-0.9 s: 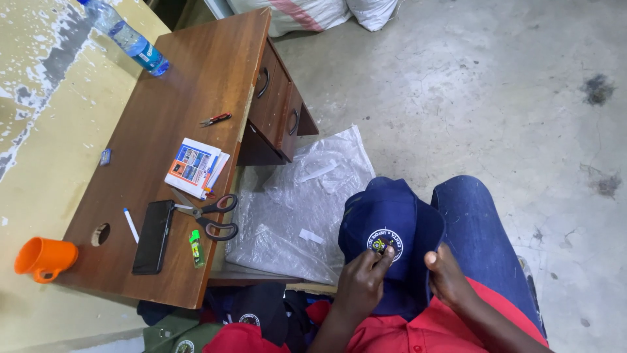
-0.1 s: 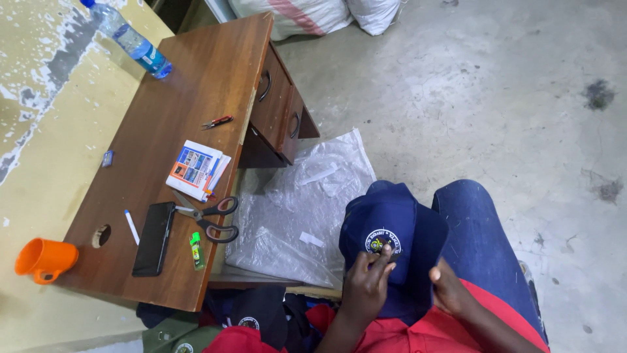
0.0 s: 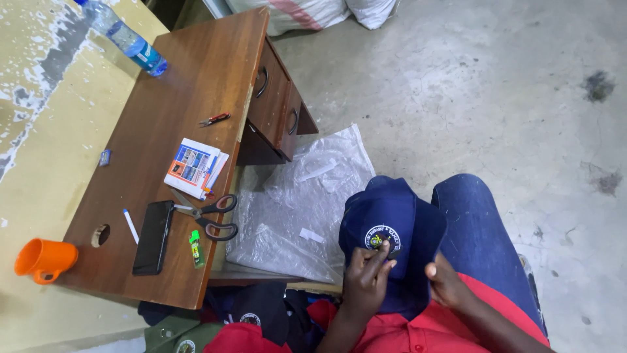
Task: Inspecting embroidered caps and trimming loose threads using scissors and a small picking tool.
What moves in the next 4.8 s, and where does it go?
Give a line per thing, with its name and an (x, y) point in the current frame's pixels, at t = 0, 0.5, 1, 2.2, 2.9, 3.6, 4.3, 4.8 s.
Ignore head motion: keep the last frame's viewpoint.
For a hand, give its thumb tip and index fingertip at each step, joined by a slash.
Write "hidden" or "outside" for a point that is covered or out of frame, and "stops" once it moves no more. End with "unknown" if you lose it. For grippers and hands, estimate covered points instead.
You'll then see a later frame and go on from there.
left hand: (389, 265)/(389, 244) (380, 264)/(382, 244) (379, 262)/(384, 243) (371, 260)/(384, 243) (380, 261)/(382, 242) (380, 260)/(385, 241) (380, 260)/(386, 242) (374, 256)/(385, 241)

